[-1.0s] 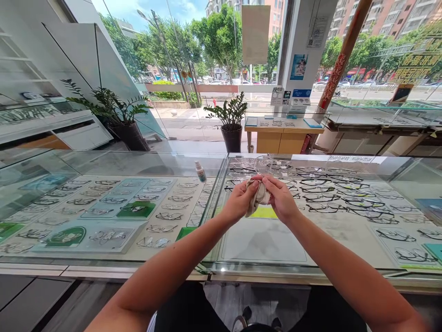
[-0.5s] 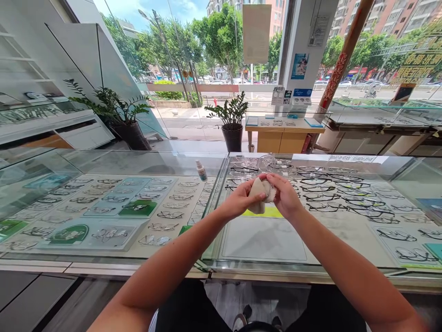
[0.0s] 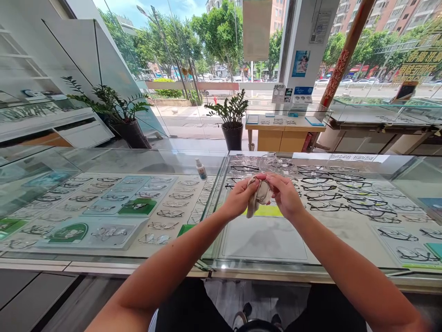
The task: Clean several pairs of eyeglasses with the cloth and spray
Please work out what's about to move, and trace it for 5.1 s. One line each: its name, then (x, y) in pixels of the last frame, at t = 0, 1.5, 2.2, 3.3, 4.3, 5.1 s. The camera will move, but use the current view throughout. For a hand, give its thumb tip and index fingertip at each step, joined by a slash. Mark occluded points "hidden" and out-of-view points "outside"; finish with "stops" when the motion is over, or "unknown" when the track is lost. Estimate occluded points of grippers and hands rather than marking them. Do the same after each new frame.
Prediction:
beige cleaning cloth: (258, 196) (268, 139) (269, 140) (264, 141) (244, 130) (246, 134)
clear-framed eyeglasses: (267, 173) (282, 106) (277, 116) (273, 114) (257, 134) (259, 135)
left hand: (261, 181)/(265, 189) (275, 136)/(285, 122) (277, 136)/(283, 129) (267, 120)/(273, 127) (242, 104)/(254, 121) (262, 132)/(262, 122)
right hand: (266, 176)/(258, 177) (283, 109)/(270, 113) (279, 111)/(270, 119) (272, 115)/(264, 118) (260, 130)/(257, 137) (262, 133)/(261, 138)

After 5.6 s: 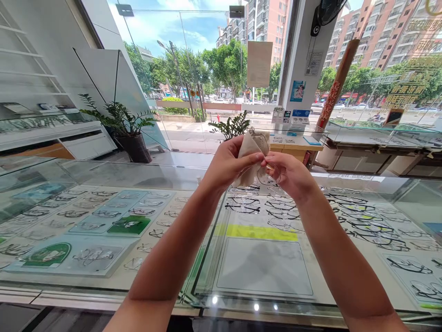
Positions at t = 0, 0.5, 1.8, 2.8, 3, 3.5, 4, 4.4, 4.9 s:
beige cleaning cloth: (252, 155) (252, 161) (257, 163) (254, 158) (251, 159) (251, 159) (255, 156) (263, 169) (272, 177)
clear-framed eyeglasses: (263, 160) (261, 163) (265, 164) (263, 157) (263, 155) (278, 143) (263, 150) (273, 145) (285, 139)
left hand: (269, 158)/(262, 150) (255, 136)/(253, 152) (261, 139)/(260, 151) (249, 131)/(260, 143) (244, 131)/(253, 141) (243, 131)/(251, 142) (255, 133)/(263, 143) (266, 141)/(272, 155) (279, 150)/(289, 157)
right hand: (266, 158)/(264, 164) (259, 163)/(257, 169) (260, 163)/(258, 169) (266, 153)/(262, 160) (269, 151)/(266, 156) (273, 148)/(270, 153) (261, 160)/(258, 165) (270, 153)/(266, 159) (280, 147)/(272, 152)

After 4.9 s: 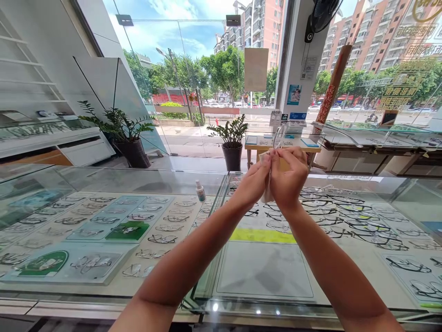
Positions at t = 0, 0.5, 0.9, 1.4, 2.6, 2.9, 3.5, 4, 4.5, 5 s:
beige cleaning cloth: (267, 180) (263, 222) (283, 277) stops
clear-framed eyeglasses: (280, 143) (318, 130) (295, 142) (277, 167) (262, 135) (262, 135) (265, 139) (266, 142) (266, 143) (268, 145)
left hand: (273, 154)/(284, 160) (286, 215)/(275, 224) (288, 249)/(286, 238) (268, 177)/(267, 139) (254, 150)/(233, 124) (255, 150)/(234, 126) (257, 150)/(240, 128) (259, 152)/(238, 134) (261, 154)/(240, 139) (262, 155)/(243, 140)
right hand: (275, 151)/(268, 155) (308, 133)/(299, 138) (296, 143)/(291, 148) (278, 165)/(277, 177) (297, 137)/(291, 134) (298, 139)/(294, 134) (279, 153)/(290, 135) (277, 152)/(287, 136) (278, 155)/(287, 141) (279, 157)/(290, 142)

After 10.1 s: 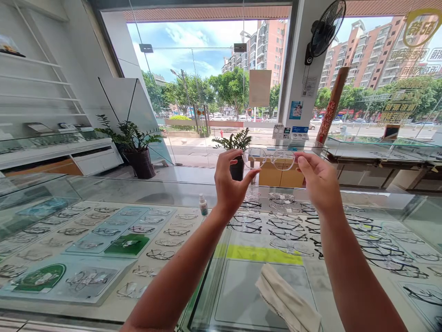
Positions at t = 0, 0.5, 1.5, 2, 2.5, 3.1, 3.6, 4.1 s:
clear-framed eyeglasses: (270, 160) (268, 159) (264, 158) (268, 171) (269, 171) (271, 167) (260, 170) hidden
left hand: (260, 169)/(243, 153) (257, 169)/(241, 149) (257, 167)/(243, 148) (269, 180)/(262, 154) (270, 185)/(266, 157) (271, 176)/(270, 179) (265, 174)/(261, 178) (248, 218)/(250, 220)
right hand: (298, 157)/(292, 155) (297, 157)/(292, 155) (295, 159)/(289, 155) (280, 172)/(278, 172) (277, 179)/(275, 181) (275, 172)/(273, 173) (266, 180)/(261, 178) (295, 175)/(291, 164)

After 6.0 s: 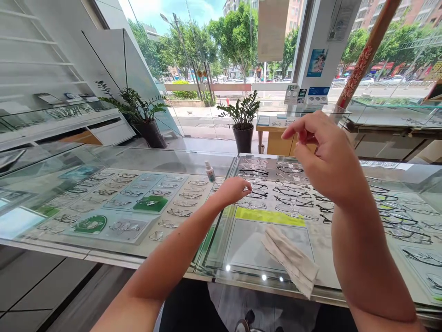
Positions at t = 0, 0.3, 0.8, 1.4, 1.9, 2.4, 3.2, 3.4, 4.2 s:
black-framed eyeglasses: hidden hidden (274, 121) (275, 127) (263, 121) (258, 119) (279, 131) (268, 123) (272, 128)
left hand: (250, 191)/(250, 193) (250, 184)/(249, 186) (274, 119)/(269, 126) (277, 131)/(271, 135) (263, 125)/(261, 133) (259, 125)/(256, 133) (281, 138)/(275, 142) (270, 124)/(264, 132) (275, 131)/(269, 137)
right hand: (302, 147)/(286, 143) (305, 150)/(290, 143) (305, 146)/(294, 140) (282, 140)/(284, 145) (321, 122)/(322, 123) (363, 104)/(370, 105) (298, 132)/(290, 131) (301, 130)/(295, 129) (267, 147)/(268, 130)

